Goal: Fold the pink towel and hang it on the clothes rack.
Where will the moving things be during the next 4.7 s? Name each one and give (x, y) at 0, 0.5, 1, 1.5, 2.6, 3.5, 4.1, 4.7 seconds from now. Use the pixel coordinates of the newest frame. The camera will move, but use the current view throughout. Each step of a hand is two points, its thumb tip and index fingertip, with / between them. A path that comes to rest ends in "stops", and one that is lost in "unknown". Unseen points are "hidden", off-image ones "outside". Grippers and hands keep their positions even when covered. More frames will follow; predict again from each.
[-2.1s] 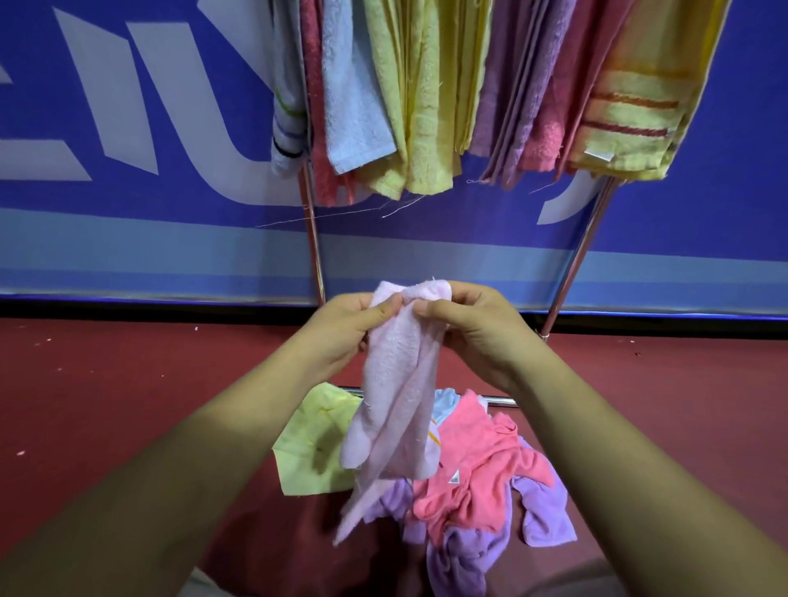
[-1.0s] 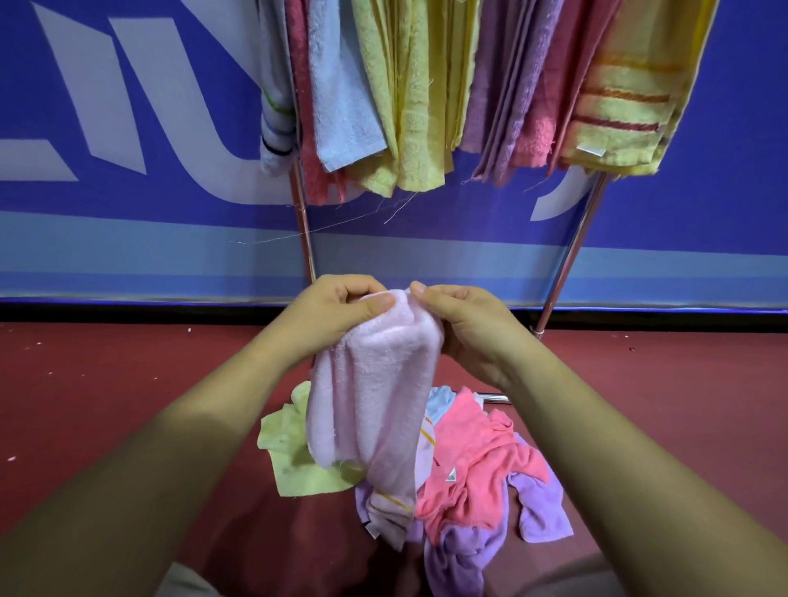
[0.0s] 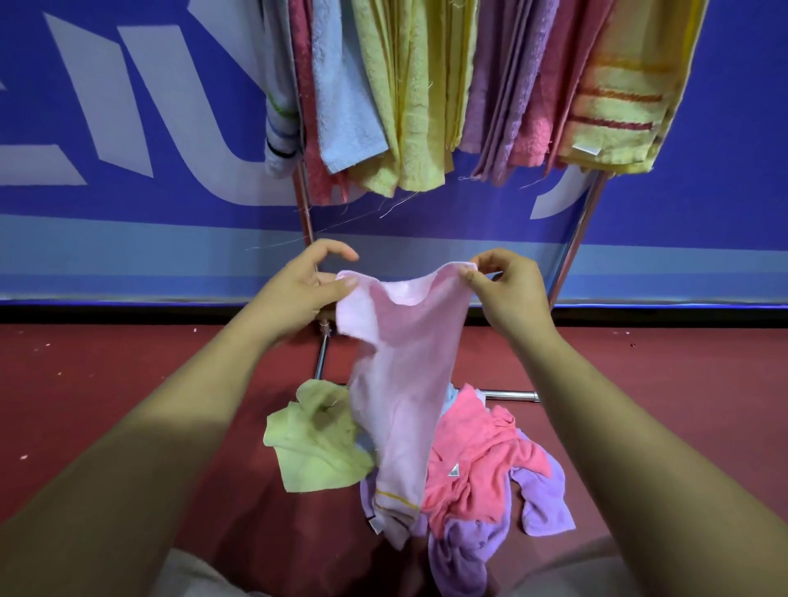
pale pink towel with stripes: (404, 388) (389, 404) (405, 390) (401, 379) (504, 235) (572, 304) (495, 255) (522, 287)
left hand: (354, 285)/(358, 269) (389, 298)/(382, 307) (357, 329)/(341, 334) (359, 273)/(346, 273) outside outside outside outside
right hand: (468, 265)/(469, 273) (381, 310)/(391, 316) (434, 286)/(443, 291) (471, 262)/(481, 273) outside outside outside outside

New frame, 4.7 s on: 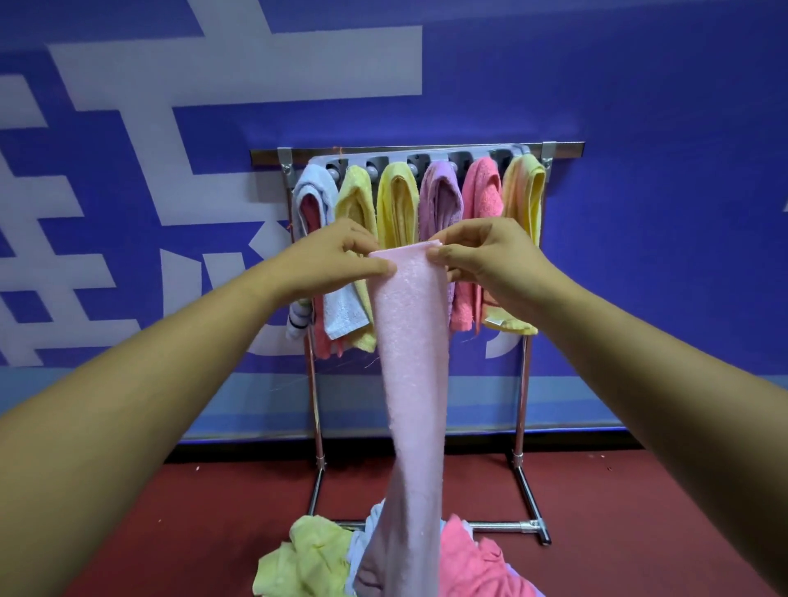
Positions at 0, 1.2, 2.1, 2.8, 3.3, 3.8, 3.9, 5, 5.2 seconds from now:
pale pink towel with stripes: (416, 418) (394, 404) (382, 350) (405, 347) (380, 346) (367, 249) (362, 238) (356, 251) (352, 252)
left hand: (399, 268)/(378, 280) (414, 311)/(409, 293) (387, 303)/(384, 307) (385, 343)/(390, 352) (373, 275)/(392, 282) (347, 205)/(356, 193) (348, 191)/(355, 181) (343, 172)/(345, 169) (351, 188)/(361, 178)
right hand: (431, 252)/(429, 253) (427, 228)/(427, 231) (440, 358)/(444, 362) (431, 280)/(434, 287) (390, 285)/(391, 300) (379, 200)/(390, 213) (374, 188)/(389, 204) (374, 172)/(378, 181) (362, 191)/(370, 200)

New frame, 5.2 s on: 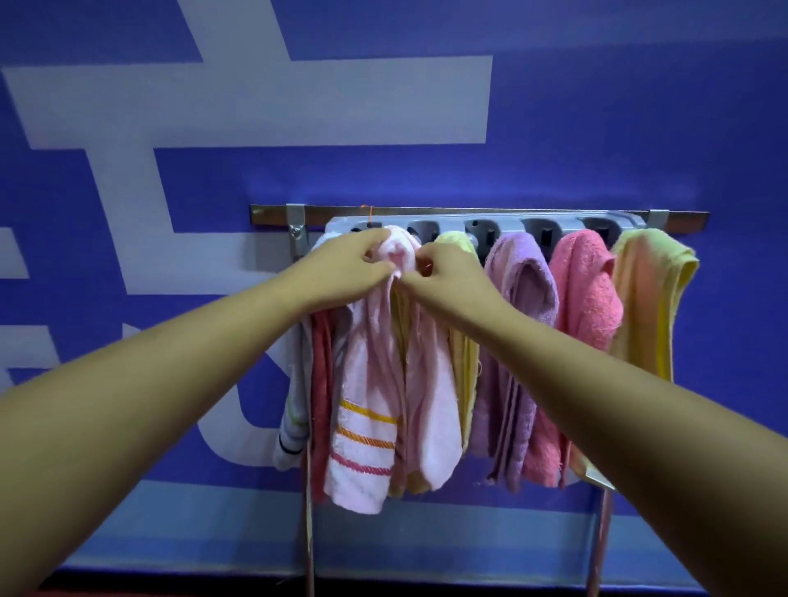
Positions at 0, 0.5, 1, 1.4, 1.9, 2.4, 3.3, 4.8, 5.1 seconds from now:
pale pink towel with stripes: (379, 351) (359, 366) (370, 356) (381, 362) (374, 446) stops
left hand: (388, 268)/(403, 252) (356, 288)/(380, 237) (371, 341)/(371, 339) (371, 432)/(375, 399) outside/(371, 596) outside outside outside outside
right hand: (404, 272)/(415, 286) (446, 301)/(434, 285) (422, 335)/(414, 305) (412, 428)/(424, 405) outside outside outside outside outside

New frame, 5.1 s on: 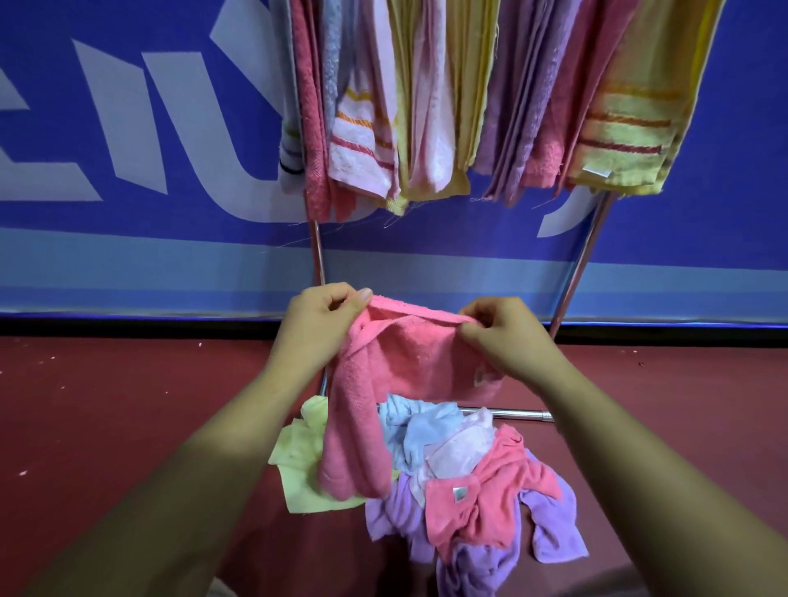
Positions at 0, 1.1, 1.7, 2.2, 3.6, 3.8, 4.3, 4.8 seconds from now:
coral pink towel: (376, 388) (397, 411) (389, 393) (417, 428) (391, 403) (400, 421) (394, 408) (409, 392)
left hand: (367, 289)/(357, 319) (396, 270)/(407, 285) (383, 285)/(392, 294) (440, 338)/(426, 332) (381, 309)/(396, 310) (436, 355)/(421, 338) (395, 324)/(400, 329) (373, 296)/(368, 302)
right hand: (468, 328)/(460, 334) (438, 365)/(439, 365) (419, 328)/(427, 338) (423, 318)/(431, 332) (424, 336)/(424, 333) (417, 336)/(427, 339) (447, 376)/(456, 378) (475, 306)/(486, 309)

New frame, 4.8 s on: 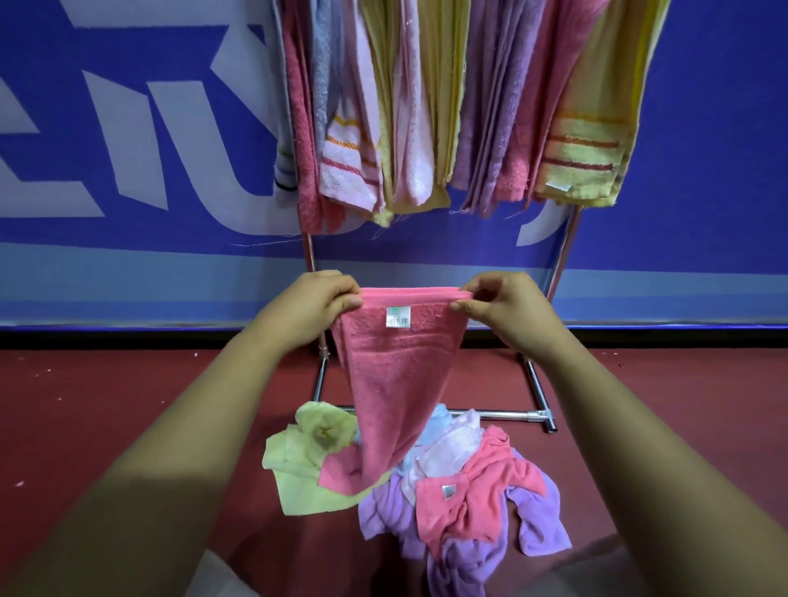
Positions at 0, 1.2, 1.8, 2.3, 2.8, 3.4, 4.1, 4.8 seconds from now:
coral pink towel: (392, 382) (514, 251) (534, 251) (542, 258) (490, 261) (506, 286) (499, 269) (504, 289)
left hand: (360, 299)/(356, 305) outside outside outside outside outside outside outside
right hand: (451, 306)/(461, 309) outside outside outside outside (606, 9)/outside outside outside

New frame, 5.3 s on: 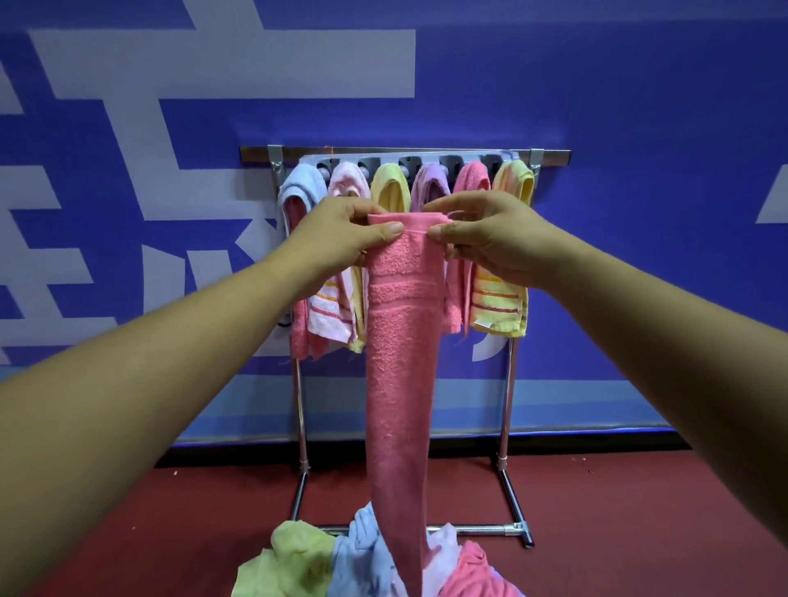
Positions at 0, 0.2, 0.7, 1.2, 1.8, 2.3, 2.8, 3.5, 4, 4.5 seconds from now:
coral pink towel: (399, 394) (402, 401) (409, 402) (386, 367) (379, 335) (384, 316) (383, 274) (380, 234) (381, 245) (381, 248)
left hand: (400, 230)/(403, 230) (404, 232)/(403, 232) (410, 370)/(412, 349) (374, 365)/(379, 360) (390, 267)/(404, 265) (385, 267)/(390, 277) (385, 206)/(398, 212) (386, 155)/(387, 147) (371, 172)/(372, 168) (388, 203)/(383, 186)
right hand: (431, 234)/(423, 217) (415, 243)/(425, 249) (417, 230)/(417, 230) (488, 251)/(492, 255) (414, 260)/(392, 281) (412, 243)/(417, 249) (400, 203)/(395, 215) (405, 148)/(409, 150) (412, 171)/(414, 172) (402, 199)/(406, 195)

